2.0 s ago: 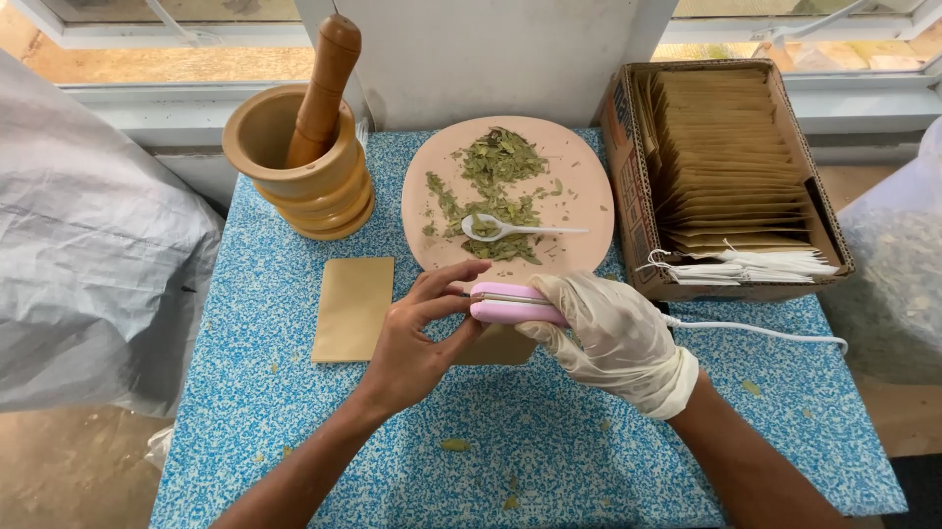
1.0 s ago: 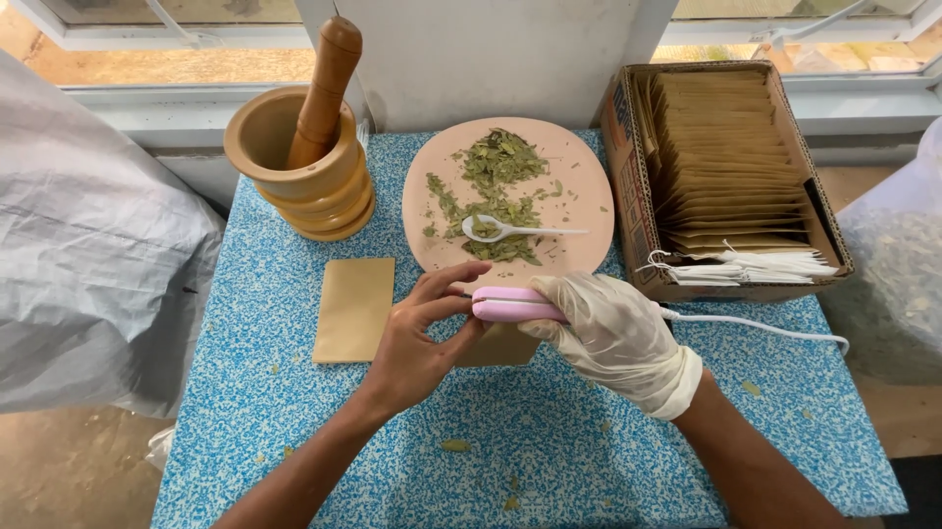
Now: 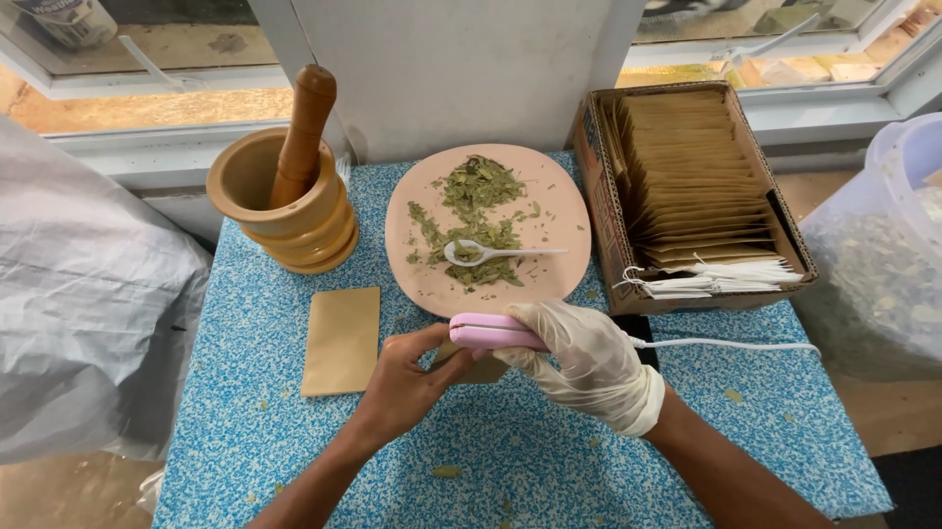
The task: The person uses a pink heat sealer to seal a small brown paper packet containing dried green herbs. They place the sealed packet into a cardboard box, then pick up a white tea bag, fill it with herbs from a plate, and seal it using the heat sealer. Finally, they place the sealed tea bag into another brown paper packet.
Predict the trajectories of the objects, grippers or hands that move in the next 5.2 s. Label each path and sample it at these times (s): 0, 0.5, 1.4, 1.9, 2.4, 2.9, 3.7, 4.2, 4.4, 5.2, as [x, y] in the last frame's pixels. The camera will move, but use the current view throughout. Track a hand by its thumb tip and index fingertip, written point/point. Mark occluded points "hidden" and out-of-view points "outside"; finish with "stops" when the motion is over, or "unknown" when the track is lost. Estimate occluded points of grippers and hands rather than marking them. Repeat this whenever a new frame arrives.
pink heat sealer: [518, 334] [526, 325] [528, 321] stops
small brown paper packet: [478, 360] [481, 353] stops
left hand: [479, 356]/[484, 324] [477, 352]/[481, 328] [471, 337]/[481, 338] [474, 340]/[480, 342] [482, 350]/[485, 341] [482, 356]/[486, 342] [483, 371]/[488, 353] [477, 351]/[488, 345] [480, 344]/[488, 338] [478, 346]/[481, 338]
right hand: [503, 348]/[515, 318] [509, 339]/[519, 308] [505, 335]/[515, 303] [509, 334]/[519, 302] [516, 335]/[522, 301] stops

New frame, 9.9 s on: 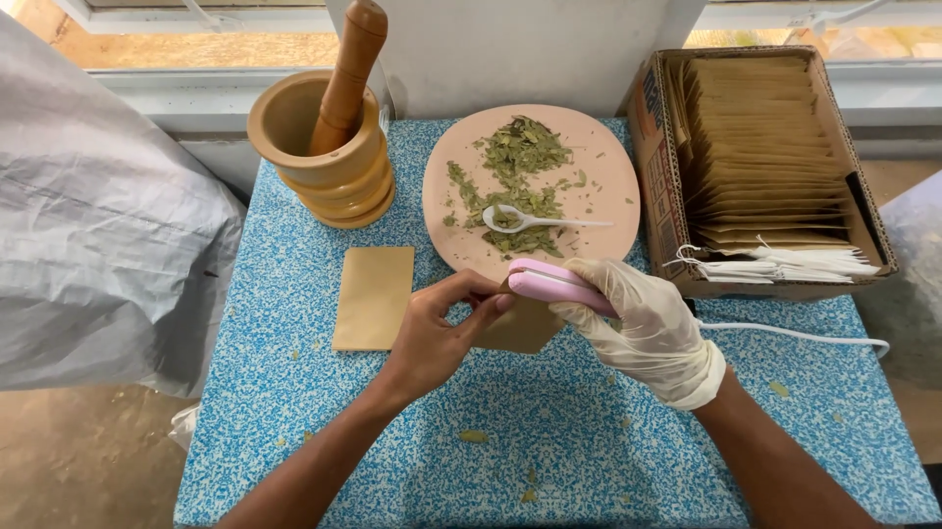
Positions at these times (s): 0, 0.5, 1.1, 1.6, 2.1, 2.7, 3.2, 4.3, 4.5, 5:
left hand: [509, 299]/[515, 295] [512, 303]/[514, 300] [517, 310]/[519, 298] [514, 306]/[517, 303] [521, 315]/[519, 307] [528, 319]/[526, 315] [522, 314]/[526, 308] [520, 314]/[523, 313] [521, 307]/[521, 320] [525, 319]/[526, 314]

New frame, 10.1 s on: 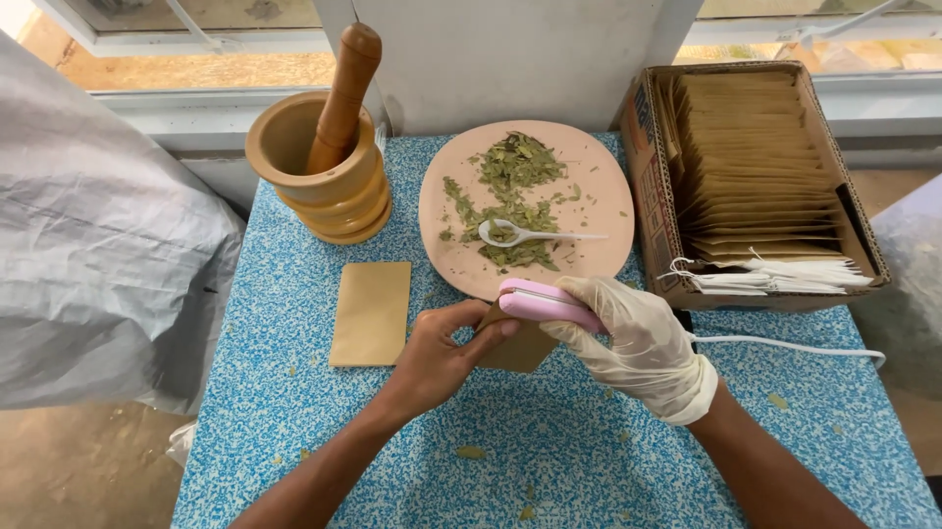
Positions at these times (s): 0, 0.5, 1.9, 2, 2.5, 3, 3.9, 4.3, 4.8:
pink heat sealer: [565, 307] [565, 307] [566, 308] [564, 313] [718, 320] [793, 372] [798, 376] [834, 376] [834, 376]
small brown paper packet: [517, 338] [516, 339] [517, 338] [514, 341] [509, 328] [507, 326] [508, 329] [551, 267] [681, 132]
left hand: [512, 323]/[517, 332] [512, 324]/[517, 332] [517, 327]/[520, 330] [520, 332]/[520, 324] [500, 320]/[505, 296] [496, 320]/[497, 289] [500, 323]/[502, 295] [549, 257]/[544, 249] [683, 112]/[679, 157]
right hand: [552, 319]/[558, 291] [553, 318]/[559, 289] [554, 316]/[560, 289] [547, 324]/[555, 291] [662, 335]/[702, 250] [765, 386]/[797, 322] [748, 374]/[797, 308] [628, 264]/[649, 191] [660, 227]/[696, 114]

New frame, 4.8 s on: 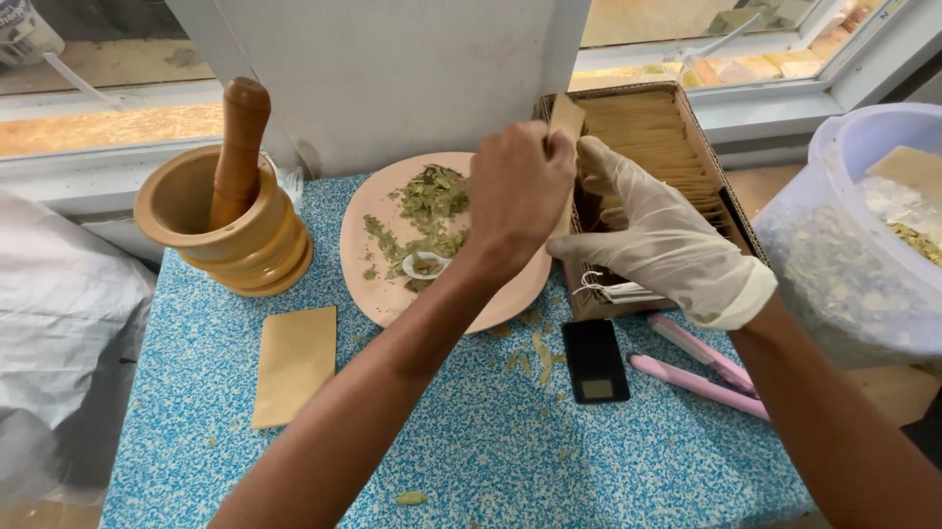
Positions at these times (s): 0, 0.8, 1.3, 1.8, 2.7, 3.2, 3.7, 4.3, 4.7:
small brown paper packet: [562, 154] [645, 102] [602, 122] [587, 118] [572, 137] [574, 139] [572, 138] [581, 138] [588, 146]
left hand: [561, 136]/[564, 177] [599, 139]/[579, 95] [586, 198]/[565, 131] [578, 196]/[572, 132] [572, 191]/[565, 134] [576, 191]/[567, 133] [561, 166]/[564, 118] [538, 168]/[570, 118] [588, 234]/[575, 234]
right hand: [550, 245]/[570, 137] [645, 144]/[648, 115] [595, 149]/[598, 131] [596, 155]/[590, 105] [579, 158]/[572, 146] [581, 154]/[576, 149] [568, 146]/[570, 135] [565, 153]/[574, 129] [604, 207]/[608, 196]

